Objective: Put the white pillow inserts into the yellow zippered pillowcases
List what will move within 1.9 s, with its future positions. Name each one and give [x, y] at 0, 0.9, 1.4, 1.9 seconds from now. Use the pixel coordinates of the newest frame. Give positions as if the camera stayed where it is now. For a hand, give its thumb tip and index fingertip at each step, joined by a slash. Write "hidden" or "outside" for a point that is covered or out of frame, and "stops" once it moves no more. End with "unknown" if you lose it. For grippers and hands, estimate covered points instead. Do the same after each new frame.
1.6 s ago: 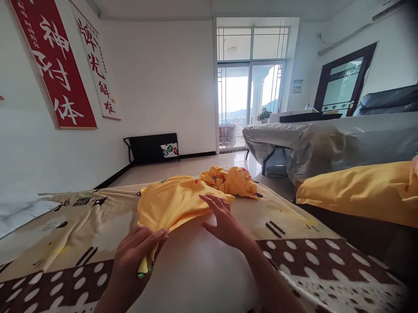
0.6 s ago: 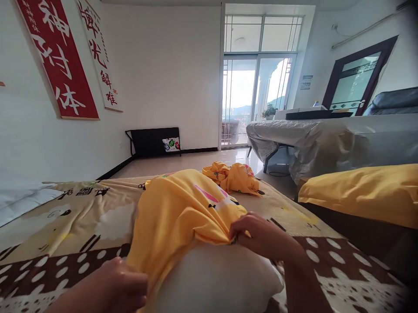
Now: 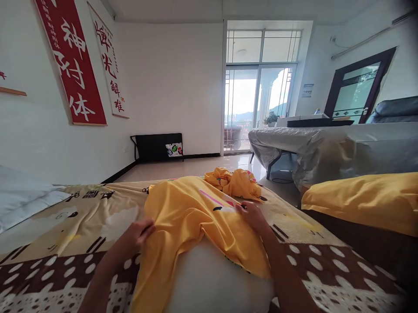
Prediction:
right hand: [237, 205]/[237, 210] [234, 207]/[235, 215] [233, 222]/[233, 227] [251, 240]/[251, 245]

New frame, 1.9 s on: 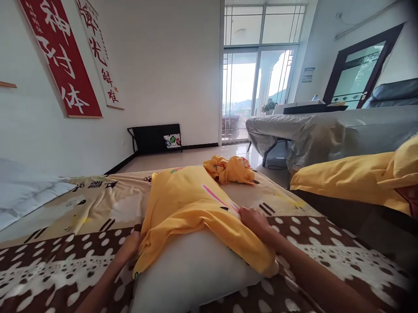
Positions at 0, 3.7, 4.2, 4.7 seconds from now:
yellow zippered pillowcase: [189, 202] [187, 181] [189, 181] [185, 185]
white pillow insert: [196, 268] [198, 229] [199, 228] [201, 233]
left hand: [150, 233]/[144, 238] [151, 203]/[154, 209] [163, 201]/[161, 204] [151, 203]/[149, 205]
right hand: [241, 214]/[242, 218] [227, 185]/[225, 187] [224, 190]/[223, 193] [227, 189]/[228, 192]

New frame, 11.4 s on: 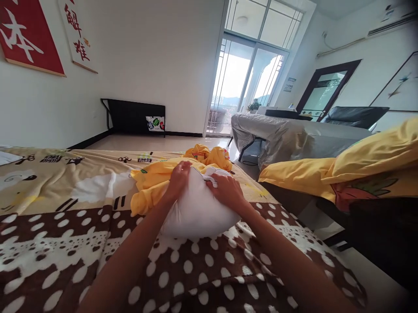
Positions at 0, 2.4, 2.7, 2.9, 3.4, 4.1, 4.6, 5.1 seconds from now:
yellow zippered pillowcase: [157, 178] [149, 183] [151, 183] [154, 181] [167, 175] [177, 168] [165, 181] [168, 184]
white pillow insert: [197, 207] [198, 216] [198, 212] [201, 210] [206, 201] [219, 196] [214, 211] [218, 216]
left hand: [188, 163]/[191, 166] [185, 176]/[179, 179] [186, 175]/[183, 179] [186, 180]/[187, 182] [158, 196]/[159, 192] [187, 181]/[190, 181] [185, 197]/[183, 187] [185, 206]/[189, 204]
right hand: [208, 183]/[210, 181] [192, 191]/[196, 192] [191, 183]/[189, 184] [196, 180]/[196, 181] [209, 169]/[213, 166] [221, 168]/[229, 168] [199, 187]/[204, 177] [199, 217]/[193, 199]

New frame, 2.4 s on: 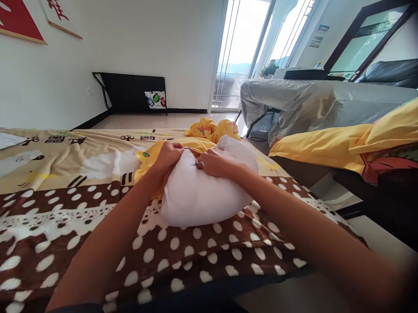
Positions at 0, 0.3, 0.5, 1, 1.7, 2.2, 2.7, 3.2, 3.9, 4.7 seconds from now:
yellow zippered pillowcase: [152, 158] [153, 158] [157, 156] [171, 149] [180, 141] [169, 155] [171, 157] [190, 141] [190, 142] [191, 139]
white pillow insert: [206, 190] [205, 185] [208, 183] [214, 175] [227, 170] [223, 184] [228, 188] [235, 173] [254, 178] [260, 160]
left hand: [190, 149]/[184, 153] [191, 148]/[188, 153] [191, 153]/[192, 156] [162, 171]/[163, 167] [192, 153]/[196, 154] [191, 171]/[189, 161] [191, 180]/[196, 178] [191, 178]/[192, 165] [193, 169]/[200, 168] [191, 175]/[202, 160]
right hand: [199, 164]/[202, 167] [197, 157]/[194, 158] [202, 153]/[202, 155] [216, 141]/[221, 138] [230, 139]/[239, 140] [206, 160]/[211, 149] [206, 190]/[200, 173] [234, 157]/[231, 143] [245, 169]/[248, 147] [212, 165]/[213, 150]

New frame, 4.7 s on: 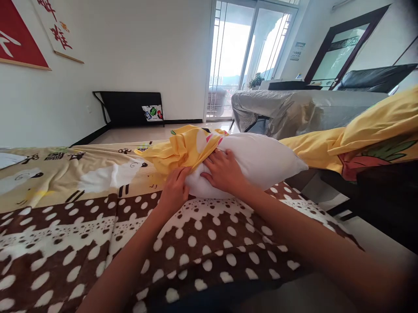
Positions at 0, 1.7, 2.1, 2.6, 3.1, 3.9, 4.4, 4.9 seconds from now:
yellow zippered pillowcase: [182, 150] [182, 155] [174, 160] [197, 131] [150, 124] hidden hidden [180, 147]
white pillow insert: [245, 165] [240, 164] [228, 170] [210, 186] [169, 220] [150, 239] [140, 220] [173, 204]
left hand: [184, 182]/[192, 169] [197, 186]/[197, 188] [200, 187]/[198, 190] [184, 147]/[185, 137] [154, 141]/[155, 142] unknown
right hand: [203, 172]/[203, 159] [253, 159]/[261, 136] [228, 166]/[237, 154] [170, 249]/[172, 241] [184, 289]/outside [150, 220]/[177, 179] unknown

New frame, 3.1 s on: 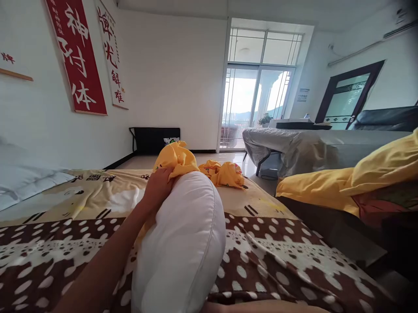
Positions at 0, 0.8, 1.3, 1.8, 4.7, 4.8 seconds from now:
yellow zippered pillowcase: [175, 161] hidden hidden [195, 178] [211, 158] [211, 158]
white pillow insert: [183, 239] [172, 243] [170, 225] [188, 223] [190, 208] [187, 207]
right hand: [191, 309]/outside [176, 226]/[192, 203] outside/[139, 269] [184, 215]/[206, 212] [186, 187]/[188, 189] [182, 188]/[184, 188]

